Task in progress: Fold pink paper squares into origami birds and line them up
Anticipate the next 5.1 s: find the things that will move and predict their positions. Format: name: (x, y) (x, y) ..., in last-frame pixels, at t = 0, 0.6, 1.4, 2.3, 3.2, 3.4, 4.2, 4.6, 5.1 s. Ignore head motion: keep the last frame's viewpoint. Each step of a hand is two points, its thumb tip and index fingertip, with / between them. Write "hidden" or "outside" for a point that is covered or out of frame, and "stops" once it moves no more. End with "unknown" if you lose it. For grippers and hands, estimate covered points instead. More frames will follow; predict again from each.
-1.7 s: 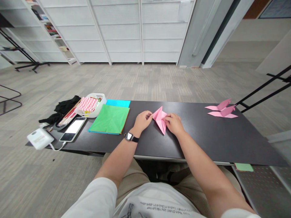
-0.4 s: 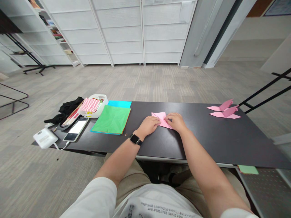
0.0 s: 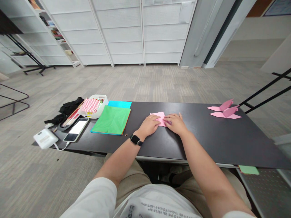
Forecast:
left hand: (159, 124)/(161, 125) (162, 128)/(164, 122) (162, 129)/(164, 124) (160, 124)/(161, 123) (156, 122)/(157, 120) (156, 123)/(157, 121) (155, 122)/(157, 118) (153, 115)/(152, 114) (149, 115)/(149, 111)
right hand: (165, 122)/(162, 121) (167, 120)/(167, 115) (176, 118)/(178, 114) (165, 121)/(163, 120) (164, 124)/(161, 121) (165, 124)/(162, 120) (170, 116)/(168, 118) (167, 118)/(166, 116) (164, 122)/(161, 121)

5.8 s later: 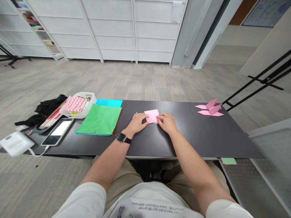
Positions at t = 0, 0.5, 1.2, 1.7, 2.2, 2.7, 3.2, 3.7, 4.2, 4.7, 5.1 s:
left hand: (148, 123)/(150, 118) (145, 119)/(148, 118) (148, 123)/(152, 121) (151, 123)/(150, 122) (152, 125)/(152, 124) (147, 122)/(150, 122) (145, 122)/(150, 120) (151, 124)/(150, 124) (151, 123)/(153, 121) (153, 127)/(155, 125) (154, 127)/(156, 124)

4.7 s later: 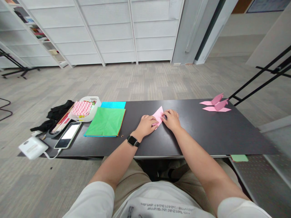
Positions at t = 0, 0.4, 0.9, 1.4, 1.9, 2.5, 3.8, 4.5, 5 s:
left hand: (158, 126)/(159, 124) (159, 127)/(160, 123) (156, 123)/(160, 121) (155, 123)/(159, 120) (148, 117)/(151, 115) (149, 119)/(152, 117) (151, 119)/(152, 118) (154, 127)/(152, 118) (150, 119)/(151, 116)
right hand: (162, 117)/(162, 117) (161, 119)/(161, 116) (165, 115)/(164, 114) (158, 129)/(158, 118) (161, 121)/(160, 117) (162, 121)/(157, 119) (158, 124)/(155, 120) (158, 123)/(154, 120) (156, 125)/(153, 122)

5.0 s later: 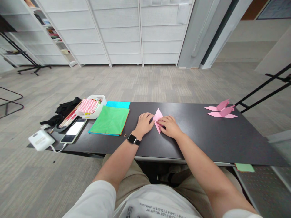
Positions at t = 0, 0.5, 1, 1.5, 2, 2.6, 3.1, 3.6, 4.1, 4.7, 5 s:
left hand: (154, 121)/(155, 117) (154, 121)/(155, 119) (155, 122)/(156, 117) (156, 121)/(157, 121) (156, 122)/(158, 122) (158, 124)/(158, 124) (149, 118)/(148, 120) (157, 126)/(157, 121) (156, 124)/(157, 120) (159, 124)/(158, 121) (157, 125)/(159, 119)
right hand: (159, 127)/(156, 124) (159, 126)/(156, 124) (161, 122)/(161, 120) (161, 121)/(160, 120) (161, 123)/(160, 123) (166, 120)/(166, 121) (161, 123)/(162, 124) (163, 124)/(161, 123) (162, 124)/(160, 120) (164, 121)/(166, 123) (166, 123)/(162, 121)

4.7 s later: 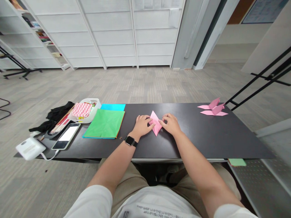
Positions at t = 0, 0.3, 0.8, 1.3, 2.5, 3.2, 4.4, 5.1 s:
partly folded pink origami paper: (155, 123) (155, 123) (156, 122) (156, 121) (154, 123) (155, 125) (161, 125) (153, 119)
left hand: (154, 124)/(153, 121) (152, 126)/(154, 119) (151, 127)/(155, 124) (152, 127)/(153, 127) (149, 124)/(150, 121) (149, 123)/(150, 121) (153, 125)/(156, 120) (150, 122)/(147, 122)
right hand: (159, 121)/(162, 123) (161, 124)/(158, 122) (163, 123)/(157, 122) (164, 125)/(158, 123) (159, 124)/(155, 122) (160, 122)/(159, 124) (163, 120)/(159, 119) (161, 120)/(158, 120)

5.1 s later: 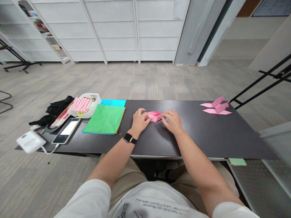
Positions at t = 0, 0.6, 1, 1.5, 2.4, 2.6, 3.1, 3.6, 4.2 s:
left hand: (151, 119)/(148, 118) (148, 116)/(147, 114) (144, 115)/(145, 112) (153, 119)/(154, 119) (154, 122)/(155, 122) (153, 122)/(155, 122) (158, 125)/(160, 122) (148, 119)/(149, 118) (138, 110)/(140, 109)
right hand: (162, 117)/(159, 117) (158, 122)/(155, 121) (158, 122)/(155, 122) (157, 124)/(154, 120) (161, 120)/(158, 118) (167, 117)/(166, 116) (161, 120)/(157, 119) (161, 121)/(157, 119) (161, 122)/(158, 122)

